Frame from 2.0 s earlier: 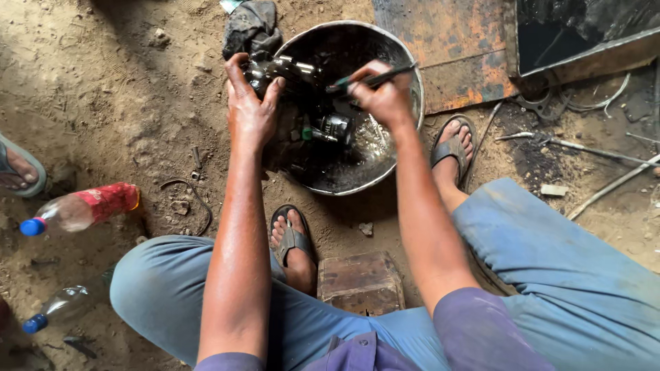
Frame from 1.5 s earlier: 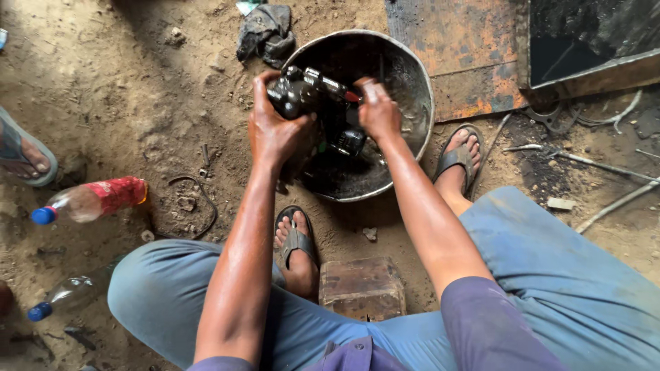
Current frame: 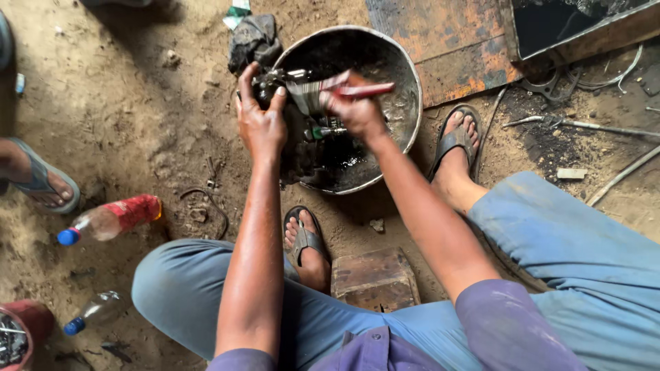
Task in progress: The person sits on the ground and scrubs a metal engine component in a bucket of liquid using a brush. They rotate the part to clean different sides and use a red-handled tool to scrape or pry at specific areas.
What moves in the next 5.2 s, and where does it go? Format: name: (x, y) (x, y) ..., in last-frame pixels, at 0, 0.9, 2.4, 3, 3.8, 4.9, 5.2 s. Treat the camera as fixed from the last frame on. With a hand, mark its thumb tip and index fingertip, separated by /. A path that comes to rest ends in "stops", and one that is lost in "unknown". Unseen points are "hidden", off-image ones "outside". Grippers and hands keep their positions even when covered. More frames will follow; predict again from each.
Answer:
dark metal engine component: (294, 115) (281, 123) (280, 119) (281, 121) (287, 117) stops
red-handled paintbrush: (340, 93) (333, 88) (334, 81) (330, 90) (350, 129) (340, 99) (323, 88)
left hand: (280, 93)/(253, 68) (248, 78)/(253, 74) (262, 86)/(234, 74) (265, 87)/(235, 72) (244, 85)/(224, 84) stops
right hand: (317, 92)/(326, 89) (323, 94)/(331, 88) (324, 89)/(331, 87) (324, 89)/(326, 90) (346, 129)/(349, 122) (326, 101)/(328, 91) (312, 98)/(307, 88)

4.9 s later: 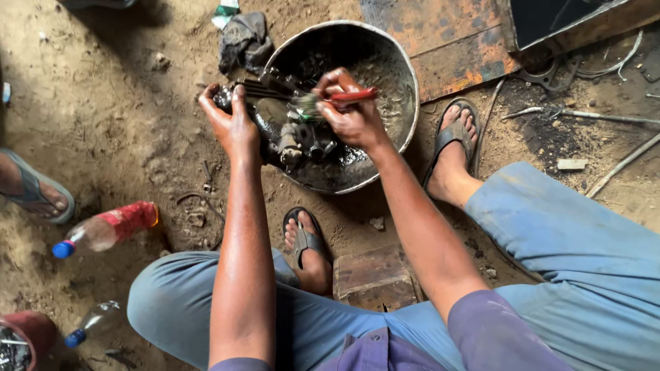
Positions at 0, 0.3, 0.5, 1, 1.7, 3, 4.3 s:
dark metal engine component: (284, 118) (283, 119) (281, 117) (282, 114) (300, 115) (288, 113) (300, 119)
red-handled paintbrush: (335, 99) (317, 88) (312, 82) (347, 97) (377, 72) (374, 115) (346, 88)
left hand: (239, 87)/(218, 88) (242, 89)/(220, 87) (239, 85)/(219, 84) (244, 81)/(220, 77) (271, 83)/(263, 66) (246, 87)/(239, 70) (273, 77)/(269, 58)
right hand: (321, 101)/(323, 91) (307, 99)/(301, 89) (306, 95)/(297, 82) (340, 120)/(334, 110) (352, 87)/(356, 73) (359, 117)/(364, 103) (311, 118)/(304, 100)

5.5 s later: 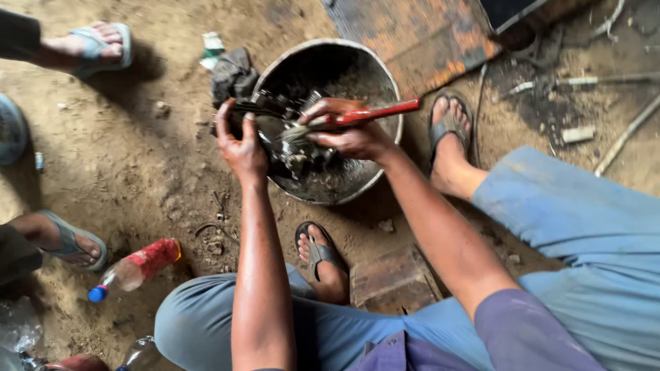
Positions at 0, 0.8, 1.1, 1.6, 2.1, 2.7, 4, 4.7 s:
red-handled paintbrush: (345, 118) (350, 120) (345, 115) (339, 119) (330, 125) (323, 116) (340, 136) (339, 114)
right hand: (314, 142)/(309, 132) (325, 125)/(322, 117) (321, 125)/(313, 119) (325, 130)/(318, 121) (320, 132)/(312, 123) (320, 135)/(312, 130) (340, 139)/(336, 122) (334, 125)/(327, 113)

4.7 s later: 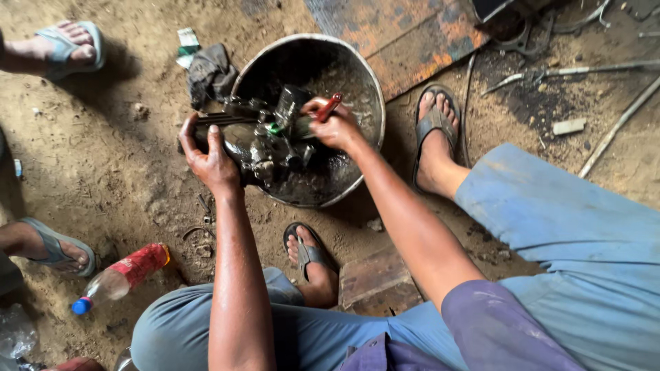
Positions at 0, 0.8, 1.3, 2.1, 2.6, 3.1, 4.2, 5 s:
dark metal engine component: (256, 135) (258, 135) (255, 131) (256, 135) (257, 144) (255, 149) (253, 150) (248, 147)
red-handled paintbrush: (321, 113) (332, 110) (338, 105) (334, 110) (322, 141) (275, 119) (289, 109) (296, 93)
left hand: (215, 125)/(199, 112) (215, 125)/(200, 114) (214, 125)/(197, 114) (218, 133)/(200, 121) (217, 138)/(192, 122) (235, 145)/(197, 119) (238, 145)/(204, 118) (235, 138)/(197, 112)
right hand: (316, 125)/(308, 113) (321, 113)/(319, 103) (324, 112)/(323, 99) (318, 120)/(317, 105) (325, 138)/(323, 128) (289, 131)/(271, 127) (298, 98)/(284, 106) (290, 107)/(284, 103)

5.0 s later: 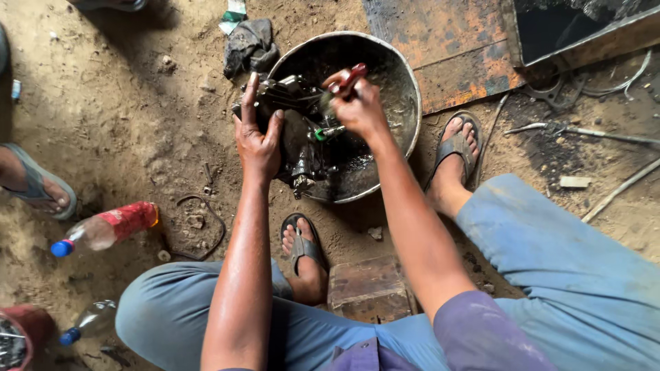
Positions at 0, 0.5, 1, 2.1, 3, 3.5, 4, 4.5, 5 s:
dark metal engine component: (292, 126) (287, 127) (311, 118) (333, 97) (313, 106) (322, 108) (326, 106) (335, 108) (343, 107)
red-handled paintbrush: (342, 87) (338, 92) (386, 119) (374, 120) (378, 124) (395, 141) (393, 142) (401, 122) (343, 133)
left hand: (281, 114)/(254, 79) (260, 108)/(231, 85) (277, 100)/(277, 83) (325, 136)/(321, 75) (340, 129)/(323, 67) (344, 129)/(328, 71) (339, 131)/(325, 71) (346, 129)/(326, 73) (347, 133)/(330, 85)
right hand: (333, 99)/(328, 94) (316, 107)/(312, 92) (353, 109)/(358, 99) (363, 131)/(365, 117) (341, 121)/(343, 109) (370, 123)/(366, 112) (366, 128)/(365, 116) (376, 119)/(388, 104) (336, 139)/(335, 138)

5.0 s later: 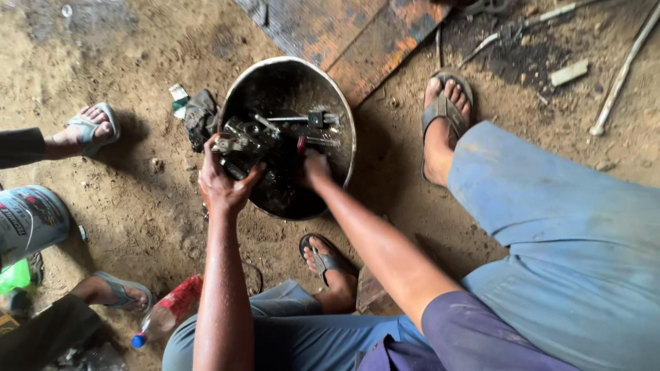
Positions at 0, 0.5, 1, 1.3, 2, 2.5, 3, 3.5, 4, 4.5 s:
red-handled paintbrush: (301, 149) (309, 124) (281, 120) stops
small thin metal pick: hidden hidden hidden hidden (280, 149) (279, 157) (272, 153) (273, 149) (281, 149) (267, 147)
left hand: (264, 165)/(226, 135) (259, 172)/(221, 139) (273, 190)/(232, 157) (263, 184)/(222, 157) (251, 177)/(215, 158) (247, 172)/(213, 151) (244, 173)/(213, 152) stops
right hand: (294, 159)/(294, 158) (296, 137)/(293, 128) (315, 136)/(314, 115) (319, 141)/(319, 138) (285, 152)/(286, 147) (279, 157)/(282, 155) (272, 151)/(280, 153) (278, 146)/(284, 148) (279, 151)/(287, 152) (267, 146)/(276, 151)

